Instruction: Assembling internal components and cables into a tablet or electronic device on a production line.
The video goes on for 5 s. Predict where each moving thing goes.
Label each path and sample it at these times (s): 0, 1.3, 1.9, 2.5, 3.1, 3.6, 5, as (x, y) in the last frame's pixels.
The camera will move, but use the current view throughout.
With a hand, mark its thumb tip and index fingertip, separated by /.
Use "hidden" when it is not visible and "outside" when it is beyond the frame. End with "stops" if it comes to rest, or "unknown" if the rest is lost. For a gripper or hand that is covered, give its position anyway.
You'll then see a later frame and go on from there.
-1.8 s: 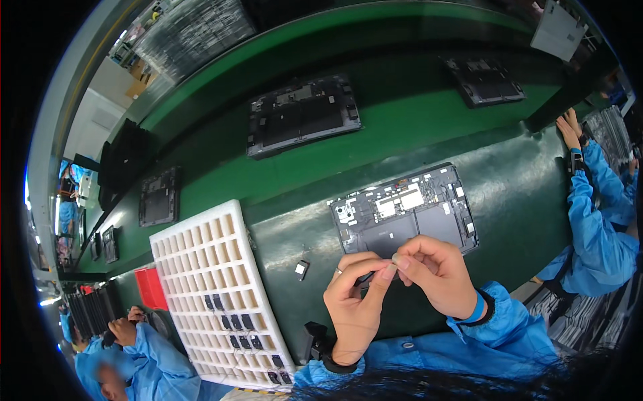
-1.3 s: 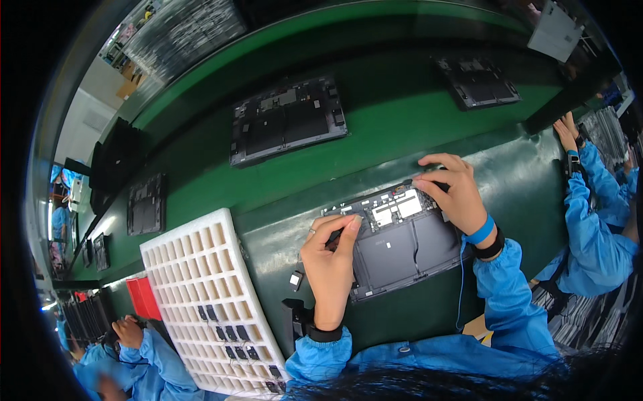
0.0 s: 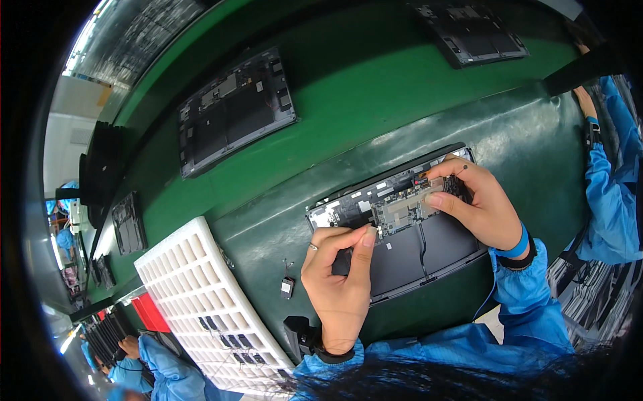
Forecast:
circuit board with metal shield: (410, 208) (418, 192) (420, 179) (423, 176) (443, 177) (437, 171) (435, 170)
small black wired speaker: (342, 263) (357, 252) (358, 243) (368, 240) hidden hidden (378, 232)
left hand: (369, 235)/(365, 230) (378, 226)/(374, 222) (376, 217)/(374, 214) (386, 213)/(381, 211) (412, 212)/(409, 198) (397, 193)/(392, 185) (420, 225)/(421, 183)
right hand: (431, 199)/(430, 179) (433, 191)/(432, 171) (435, 182)/(437, 163) (439, 178)/(439, 160) (446, 187)/(446, 160) (464, 178)/(453, 150) (453, 170)/(450, 156)

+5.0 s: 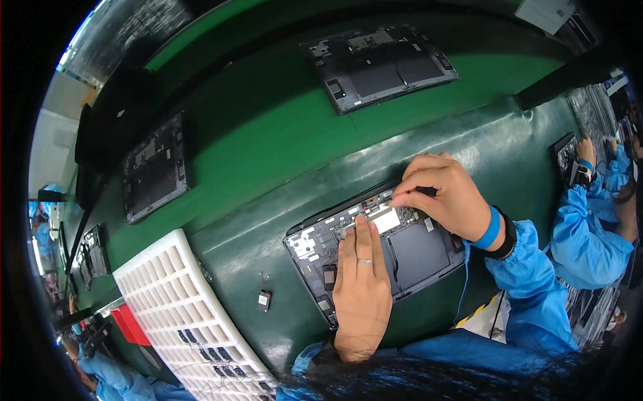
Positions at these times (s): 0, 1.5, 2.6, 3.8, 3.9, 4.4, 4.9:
open gray tablet chassis: (376, 253) (376, 253) (363, 208) (279, 116) (266, 108) (197, 118) (197, 118)
open gray tablet chassis: (380, 67) (380, 67) (380, 67) (486, 83) (490, 91) (399, 207) hidden
circuit board with metal shield: (380, 219) (336, 194) (361, 152) (264, 90) (252, 83) hidden hidden
circuit board with metal shield: (371, 41) (371, 41) (371, 41) (494, 57) (501, 64) hidden hidden
left hand: (368, 265)/(368, 225) (384, 262)/(377, 231) (380, 255)/(377, 230) (323, 143)/(322, 104) (314, 138)/(307, 99) (326, 267)/(310, 238) (372, 243)/(362, 212)
right hand: (403, 211)/(400, 197) (418, 238)/(434, 210) (406, 221)/(405, 174) (545, 128)/(535, 109) (550, 146)/(541, 124) (410, 242)/(419, 213) (413, 251)/(419, 225)

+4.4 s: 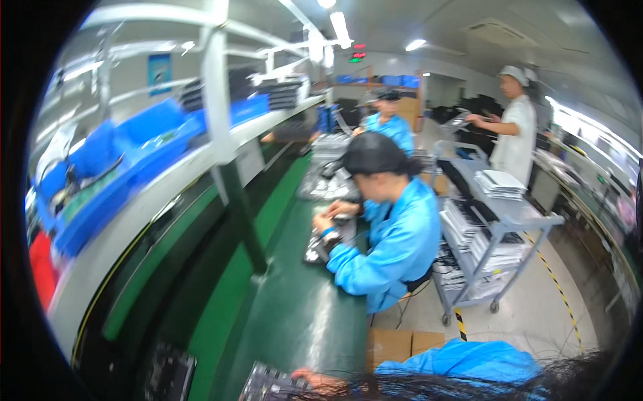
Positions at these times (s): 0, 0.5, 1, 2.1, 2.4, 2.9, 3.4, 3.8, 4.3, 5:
open gray tablet chassis: (276, 387) hidden hidden outside stops
right hand: (292, 397)/(289, 379) (293, 400)/(289, 386) outside/(298, 395) outside outside outside outside outside outside (254, 377)/(253, 375)

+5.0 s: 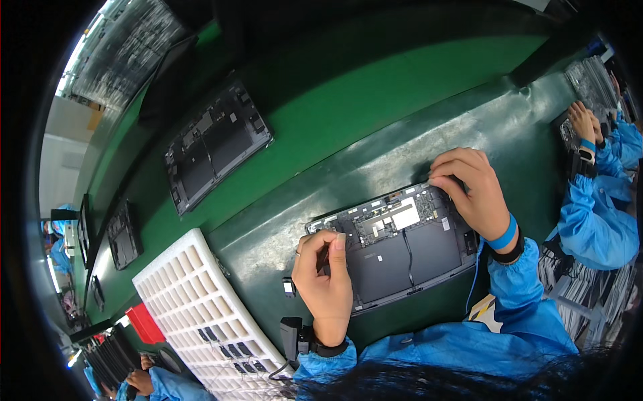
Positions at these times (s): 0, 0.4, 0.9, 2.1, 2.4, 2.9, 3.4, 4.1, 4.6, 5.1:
circuit board with metal shield: (393, 220) (397, 227) (409, 228) (408, 225) (409, 223) (408, 224) (407, 223) (422, 213) (395, 206) (395, 206)
small black wired speaker: (323, 261) (326, 261) (353, 270) (356, 266) (353, 267) (358, 267) (360, 265) (356, 250) (353, 239) hidden
left hand: (338, 239)/(336, 235) (340, 239)/(338, 237) (365, 245)/(365, 239) (366, 240)/(367, 237) (368, 242)/(367, 232) (378, 243)/(376, 238) (378, 241)/(375, 237) (395, 245)/(396, 229) (371, 226)/(359, 203) (364, 226)/(362, 197)
right hand: (439, 179)/(440, 175) (412, 228)/(410, 197) (426, 219)/(417, 206) (425, 215)/(418, 202) (429, 214)/(421, 201) (428, 215)/(420, 204) (427, 211)/(420, 202) (451, 205)/(453, 174) (436, 203)/(428, 175) (430, 196)/(421, 181)

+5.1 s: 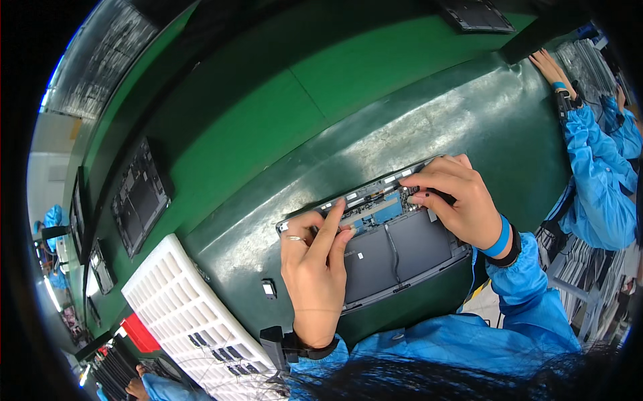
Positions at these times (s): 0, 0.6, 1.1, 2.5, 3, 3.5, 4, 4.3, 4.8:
open gray tablet chassis: (377, 238) (377, 238) (377, 238) (392, 214) (393, 203) (390, 217) (328, 140) (281, 91) (256, 125)
open gray tablet chassis: (475, 14) (475, 14) (475, 14) (475, 14) (475, 14) (475, 14) (407, 23) (432, 23) (435, 213)
circuit board with metal shield: (377, 212) (384, 199) (393, 191) (400, 177) (401, 168) (389, 199) (360, 178) (329, 157) (237, 100)
small black wired speaker: (268, 289) (268, 289) (268, 289) (268, 289) (268, 289) hidden hidden hidden (300, 252)
left hand: (342, 236)/(336, 205) (345, 234)/(357, 206) (370, 257)/(372, 215) (380, 247)/(376, 222) (378, 244)/(378, 222) (381, 264)/(377, 231) (318, 184)/(317, 143) (296, 129)/(289, 87) (310, 251)/(296, 239)
right hand: (418, 199)/(407, 183) (419, 194)/(406, 163) (404, 202)/(405, 167) (439, 280)/(436, 251) (438, 207)/(438, 184) (435, 124)/(437, 120) (418, 36)/(437, 33) (466, 30)/(461, 32) (493, 193)/(484, 176)

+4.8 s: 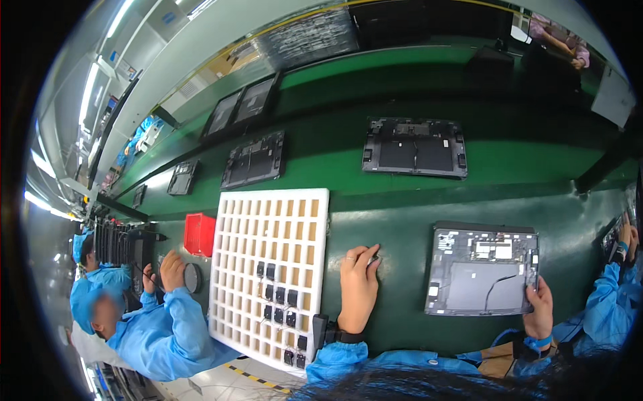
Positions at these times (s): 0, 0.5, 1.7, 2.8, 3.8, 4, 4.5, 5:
small black wired speaker: (371, 261) (369, 255) (443, 295) (433, 290) (445, 272) (431, 260) stops
left hand: (378, 264)/(376, 248) (361, 259)/(365, 255) (442, 276)/(445, 267) (452, 282)/(453, 281) (464, 264)/(461, 260) (449, 252)/(445, 249) (448, 256)/(447, 252) (453, 256)/(451, 252)
right hand: (529, 287)/(527, 273) (530, 293)/(538, 278) (443, 309)/(445, 300) (475, 273)/(468, 284) (481, 260)/(481, 255) (503, 235)/(510, 222) (502, 234)/(503, 226) (497, 230)/(497, 229)

